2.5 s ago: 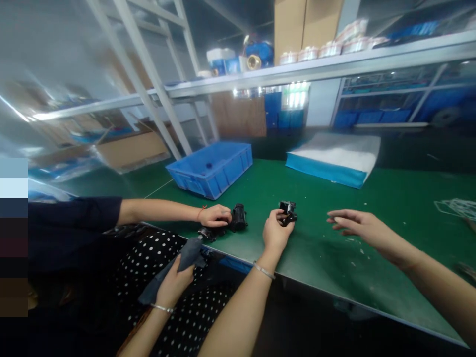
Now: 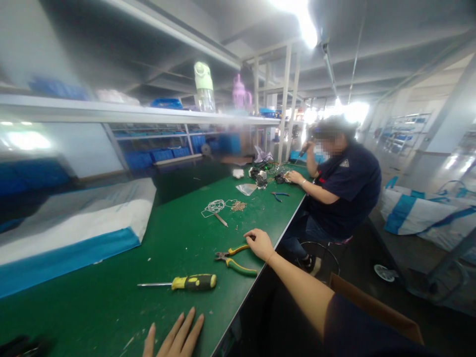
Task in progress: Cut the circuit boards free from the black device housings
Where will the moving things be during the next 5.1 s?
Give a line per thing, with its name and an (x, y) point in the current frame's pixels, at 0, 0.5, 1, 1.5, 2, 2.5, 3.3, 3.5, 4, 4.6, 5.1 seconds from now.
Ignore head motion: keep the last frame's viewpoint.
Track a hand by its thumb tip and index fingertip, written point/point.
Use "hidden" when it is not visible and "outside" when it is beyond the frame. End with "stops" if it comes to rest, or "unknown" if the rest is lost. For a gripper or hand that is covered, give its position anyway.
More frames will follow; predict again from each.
white circuit board case wired to a black housing: hidden hidden (278, 153) (278, 153) (257, 210) (254, 208) (121, 333) (124, 335) (189, 314) (228, 307) (225, 310)
right hand: (249, 238)/(245, 237) (249, 238)/(244, 238) (251, 237)/(246, 235) (271, 224)/(277, 217) (256, 210)/(256, 199) (254, 215)/(251, 203) (132, 341)/(128, 294) (140, 338)/(130, 297) (210, 313)/(196, 294) (237, 294)/(230, 286) (228, 295)/(222, 292)

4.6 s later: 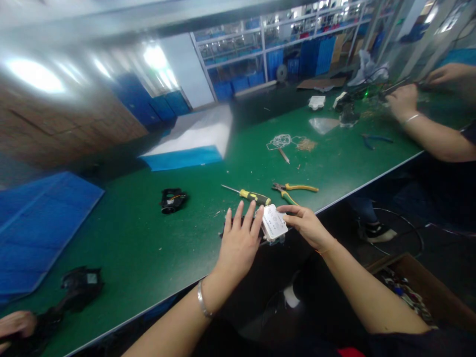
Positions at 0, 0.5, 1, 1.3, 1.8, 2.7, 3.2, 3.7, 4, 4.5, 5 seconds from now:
white circuit board case wired to a black housing: (273, 223) (271, 224) (272, 222) (273, 222) (273, 218) (273, 216) (273, 220) (249, 208) (244, 214) (245, 217) (246, 209)
left hand: (258, 233)/(265, 209) (269, 242)/(277, 222) (273, 244)/(275, 224) (273, 242)/(274, 214) (276, 237)/(277, 212) (276, 239)/(279, 213) (278, 240)/(277, 211) (237, 194)/(252, 199) (232, 197)/(250, 204) (237, 199)/(250, 208) (247, 207)/(254, 210)
right hand: (283, 218)/(278, 210) (275, 215)/(271, 211) (278, 229)/(273, 246) (274, 227)/(269, 248) (277, 227)/(276, 248) (277, 228)/(274, 247) (278, 224)/(270, 243) (267, 214)/(266, 200) (246, 215)/(248, 197) (252, 207)/(247, 199) (257, 214)/(253, 201)

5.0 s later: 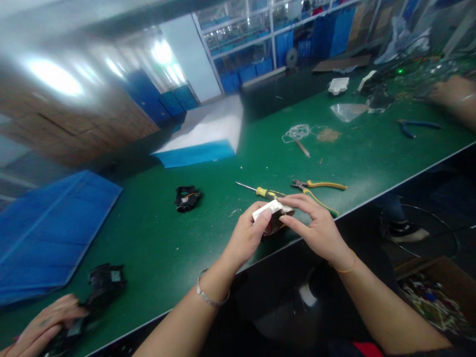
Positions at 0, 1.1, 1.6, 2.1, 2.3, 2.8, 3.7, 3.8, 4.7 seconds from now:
white circuit board case wired to a black housing: (271, 213) (291, 228) (267, 235) (270, 232) (270, 230) (271, 231) (279, 230) stops
slim grey craft knife: (303, 148) (303, 148) (303, 148) (303, 148) (303, 148) (302, 167) (298, 236) (297, 244) (313, 255)
left hand: (272, 209)/(277, 212) (297, 241)/(297, 212) (273, 248)/(274, 217) (270, 250)/(279, 221) (269, 248)/(280, 221) (283, 252)/(282, 222) (287, 245)/(286, 222) stops
right hand: (283, 219)/(277, 202) (303, 239)/(302, 224) (268, 197)/(270, 185) (322, 156)/(327, 155) (313, 149)/(320, 149) unknown

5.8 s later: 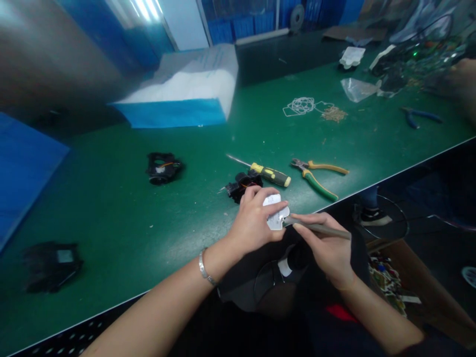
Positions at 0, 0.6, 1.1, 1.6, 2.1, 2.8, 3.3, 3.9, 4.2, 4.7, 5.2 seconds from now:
slim grey craft knife: (318, 228) (313, 237) (334, 212) (321, 226) (315, 227) (318, 234) (311, 247) (319, 243) (316, 234) (316, 222) (311, 205)
left hand: (284, 228)/(291, 206) (282, 229)/(290, 206) (282, 228)/(288, 205) (283, 227)/(288, 205) (284, 227)/(289, 205) (282, 227)/(286, 204) stops
right hand: (297, 230)/(299, 225) (296, 236)/(292, 231) (311, 212)/(314, 206) (300, 226)/(300, 220) (297, 229)/(294, 224) (300, 231)/(306, 231) (295, 244)/(300, 249) (301, 238)/(304, 232) (299, 231)/(300, 225) (301, 221)/(301, 219) (297, 209)/(295, 207)

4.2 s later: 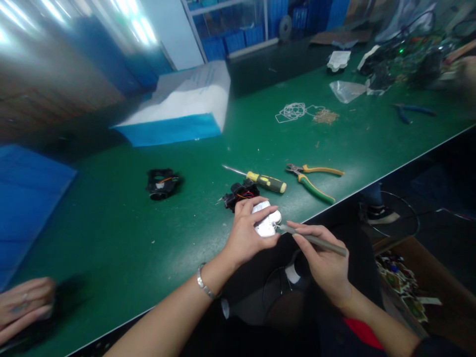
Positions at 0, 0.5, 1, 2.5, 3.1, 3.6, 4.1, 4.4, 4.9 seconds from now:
slim grey craft knife: (313, 240) (312, 228) (305, 211) (303, 227) (311, 233) (292, 205) (282, 205) (286, 213) (338, 151)
left hand: (277, 234)/(278, 209) (277, 235)/(279, 209) (278, 235)/(281, 211) (279, 236)/(281, 211) (277, 237)/(279, 212) (274, 232)/(277, 203) (267, 225)/(274, 199) (276, 235)/(277, 204) (262, 228)/(264, 195)
right hand: (296, 237)/(297, 232) (298, 227)/(298, 226) (293, 215)/(292, 214) (295, 224)/(294, 222) (311, 225)/(306, 229) (274, 215)/(278, 212) (270, 216)/(275, 222) (273, 218)/(272, 220) (330, 158)/(337, 147)

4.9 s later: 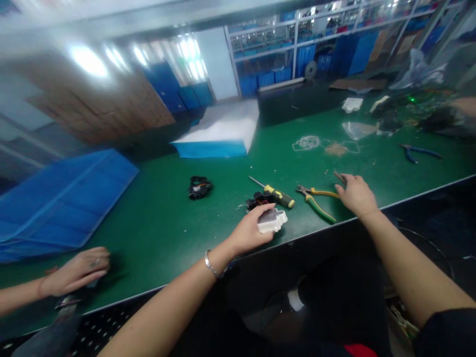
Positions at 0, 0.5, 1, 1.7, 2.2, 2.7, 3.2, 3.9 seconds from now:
white circuit board case wired to a black housing: (271, 220) (244, 196) (246, 222) (260, 225) (262, 227) (261, 227) (256, 225) (251, 238)
yellow and black screwdriver: (274, 192) (275, 195) (278, 183) (279, 183) (272, 204) (251, 207) (274, 189) (280, 193)
slim grey craft knife: (341, 178) (357, 176) (357, 176) (357, 176) (357, 176) (357, 176) (357, 176) (354, 172)
left hand: (271, 230)/(276, 205) (238, 198)/(240, 193) (241, 211)/(242, 205) (256, 216)/(259, 213) (255, 214)/(259, 214) (255, 213)/(259, 216) (252, 214)/(254, 212) (253, 223)/(258, 232)
right hand: (336, 184)/(343, 175) (283, 204)/(285, 192) (275, 190)/(278, 187) (250, 194)/(261, 206) (259, 197)/(270, 210) (255, 192)/(268, 205) (278, 197)/(278, 184) (357, 173)/(362, 174)

